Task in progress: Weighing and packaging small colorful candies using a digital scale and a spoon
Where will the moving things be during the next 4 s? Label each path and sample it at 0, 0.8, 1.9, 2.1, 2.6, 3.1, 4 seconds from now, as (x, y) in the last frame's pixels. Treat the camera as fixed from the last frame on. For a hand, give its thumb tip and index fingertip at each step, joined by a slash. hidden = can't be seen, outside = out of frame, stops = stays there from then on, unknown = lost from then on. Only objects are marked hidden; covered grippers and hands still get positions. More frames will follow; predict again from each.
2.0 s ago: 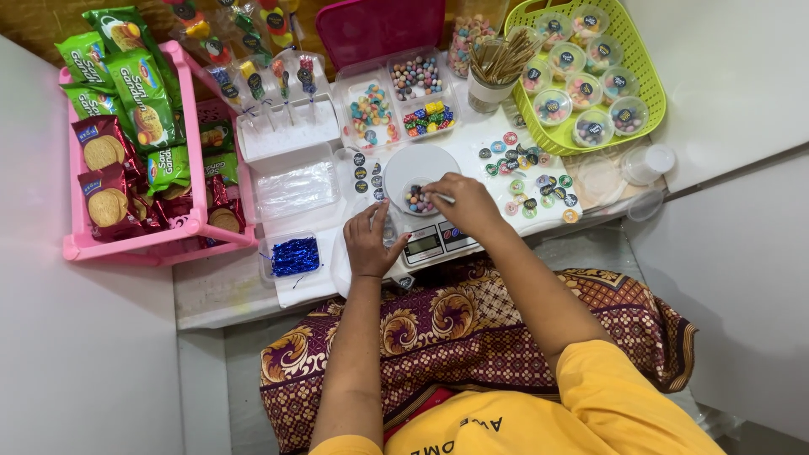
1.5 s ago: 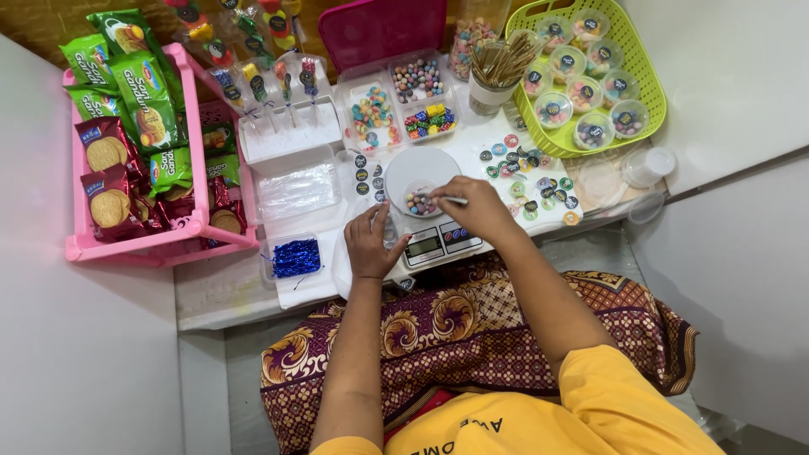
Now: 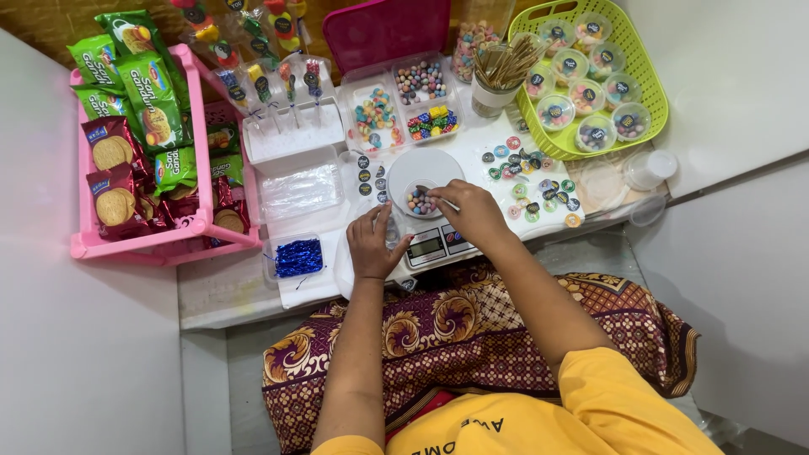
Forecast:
small metal spoon: (441, 200) (442, 205) (456, 101) (443, 86) (431, 84) (441, 86) (455, 184)
right hand: (439, 203)/(431, 195) (439, 206)/(431, 201) (451, 98)/(447, 93) (440, 83)/(437, 80) (429, 79)/(426, 77) (451, 82)/(442, 80) (461, 178)/(452, 179)

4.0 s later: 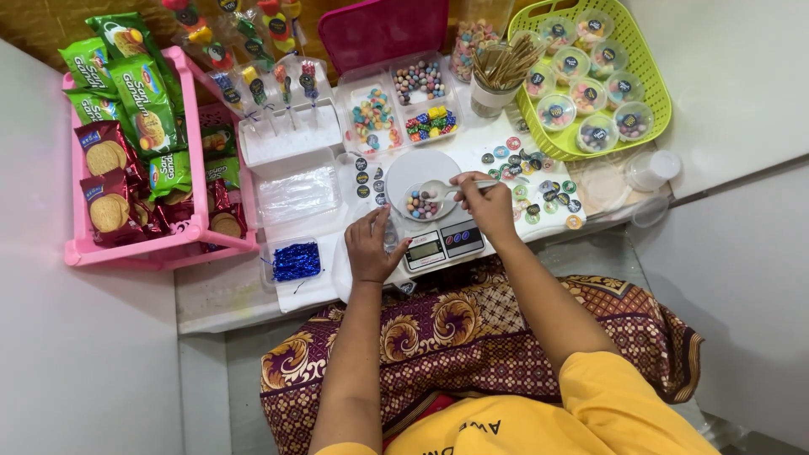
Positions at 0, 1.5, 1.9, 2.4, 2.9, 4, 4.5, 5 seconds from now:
small metal spoon: (456, 188) (444, 202) (446, 203) (446, 205) (445, 206) (450, 182) (440, 88) (430, 91)
right hand: (462, 181)/(453, 183) (439, 203)/(432, 197) (441, 207)/(437, 203) (441, 208)/(437, 203) (440, 212)/(435, 205) (447, 185)/(445, 181) (438, 87)/(435, 82) (428, 90)/(426, 86)

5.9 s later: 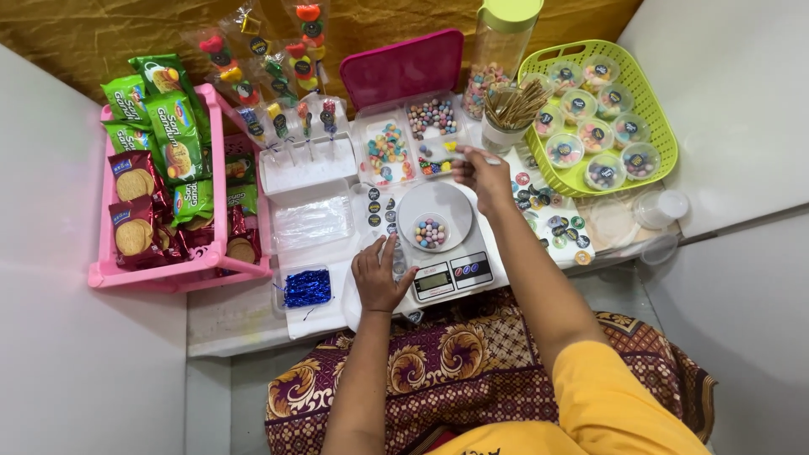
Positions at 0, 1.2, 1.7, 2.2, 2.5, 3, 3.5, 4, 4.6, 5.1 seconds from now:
small metal spoon: (460, 155) (453, 241) (451, 236) (450, 241) (452, 244) (452, 250) (458, 233) (449, 244) (458, 242) (456, 235)
right hand: (468, 150)/(460, 146) (448, 247)/(444, 240) (445, 242)/(442, 234) (443, 245)/(440, 238) (447, 252)/(444, 244) (442, 258)/(441, 250) (448, 240)/(445, 231) (442, 251)/(439, 243) (453, 246)/(448, 241) (451, 237)/(448, 231)

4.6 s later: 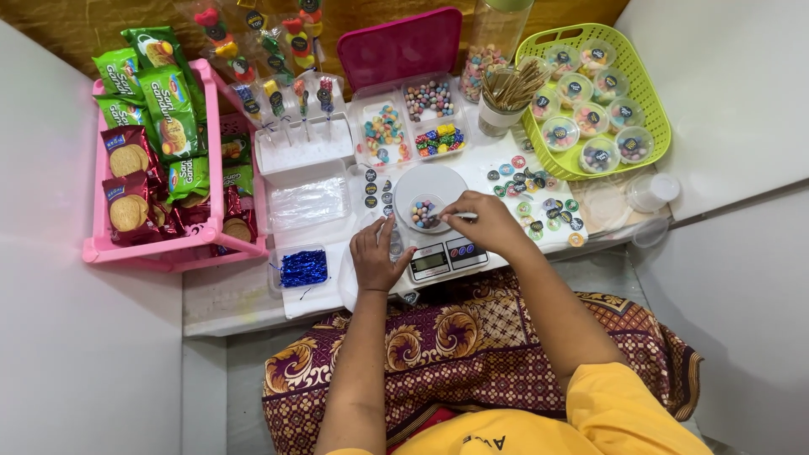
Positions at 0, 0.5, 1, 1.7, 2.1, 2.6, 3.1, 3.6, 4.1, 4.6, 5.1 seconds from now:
small metal spoon: (454, 216) (452, 209) (452, 215) (455, 213) (458, 165) (437, 98) (443, 105) (448, 108) (461, 174) (459, 204) (454, 208)
right hand: (448, 220)/(443, 215) (447, 211)/(443, 206) (445, 221)/(441, 214) (447, 217)/(442, 210) (451, 166)/(448, 165) (435, 100)/(434, 97) (447, 102)/(439, 100) (459, 107)/(451, 103) (472, 166)/(464, 165) (456, 204)/(451, 199) (451, 208)/(444, 203)

